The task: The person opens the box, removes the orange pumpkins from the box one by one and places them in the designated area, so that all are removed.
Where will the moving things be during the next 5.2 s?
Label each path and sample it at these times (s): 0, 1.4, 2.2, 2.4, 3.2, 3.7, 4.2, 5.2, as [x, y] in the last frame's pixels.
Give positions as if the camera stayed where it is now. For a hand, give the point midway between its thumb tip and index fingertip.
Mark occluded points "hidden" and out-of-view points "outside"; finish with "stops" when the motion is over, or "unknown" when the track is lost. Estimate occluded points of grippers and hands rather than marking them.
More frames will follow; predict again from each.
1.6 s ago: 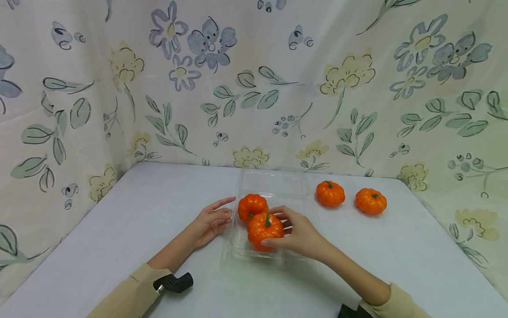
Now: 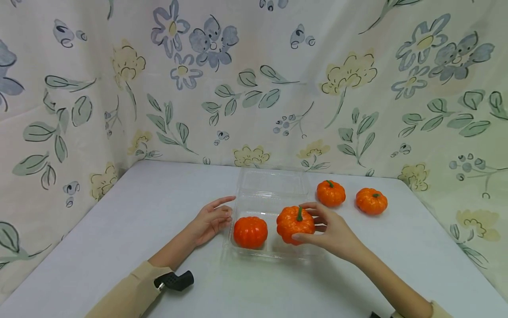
small orange pumpkin: [295, 225] [320, 215] [331, 211] [333, 211] [338, 215] [340, 217] [339, 219] [339, 221]
right hand: [297, 222] [323, 213] [335, 208] [337, 208] [343, 211] [344, 214] [343, 216] [343, 219]

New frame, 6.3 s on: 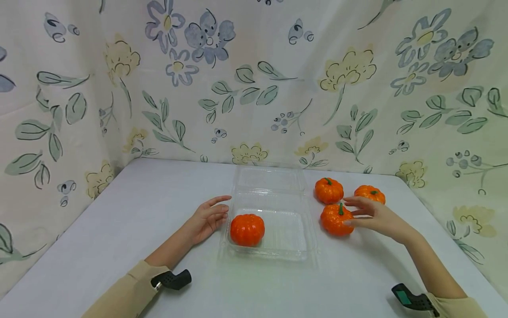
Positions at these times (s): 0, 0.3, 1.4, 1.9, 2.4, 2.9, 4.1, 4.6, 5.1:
right hand: [346, 212] [349, 209] [344, 198] [331, 205] [319, 212] [303, 221] [260, 229] [251, 234] [245, 235]

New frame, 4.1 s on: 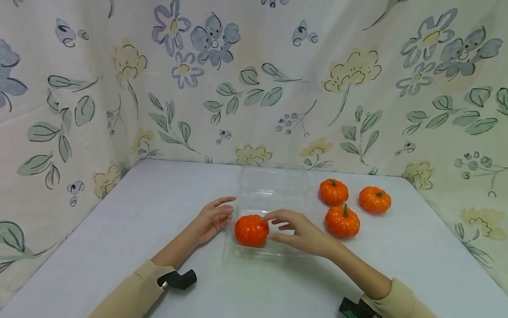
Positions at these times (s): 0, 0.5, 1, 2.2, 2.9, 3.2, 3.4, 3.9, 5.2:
small orange pumpkin: [252, 231] [252, 231] [252, 231] [262, 227] [271, 222] [276, 222] [278, 221] [282, 222] [282, 218]
right hand: [265, 230] [255, 235] [249, 235] [257, 223] [275, 218] [282, 218] [285, 216] [283, 217] [278, 217]

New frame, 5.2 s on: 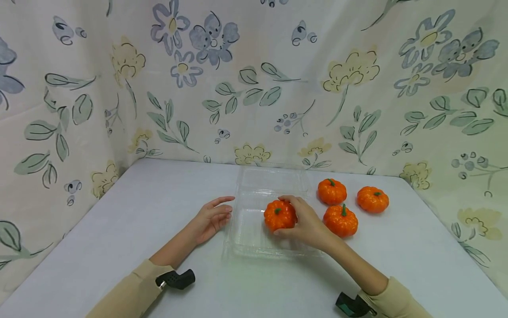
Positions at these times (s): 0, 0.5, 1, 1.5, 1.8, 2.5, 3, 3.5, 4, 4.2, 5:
small orange pumpkin: [280, 217] [280, 217] [287, 217] [295, 217] [300, 217] [310, 216] [317, 215] [324, 216] [332, 211] [336, 210] [346, 209]
right hand: [277, 217] [278, 216] [285, 216] [294, 215] [299, 216] [310, 214] [316, 213] [324, 215] [333, 211] [338, 209] [349, 207]

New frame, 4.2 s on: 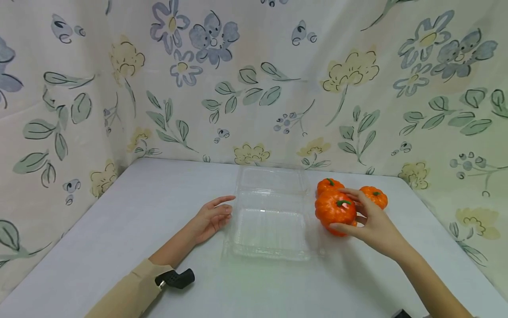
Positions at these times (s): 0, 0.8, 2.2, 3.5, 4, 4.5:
small orange pumpkin: [336, 209] [346, 208] [383, 202] [388, 212] [387, 215] [387, 219]
right hand: [337, 208] [348, 207] [385, 200] [390, 209] [390, 213] [391, 217]

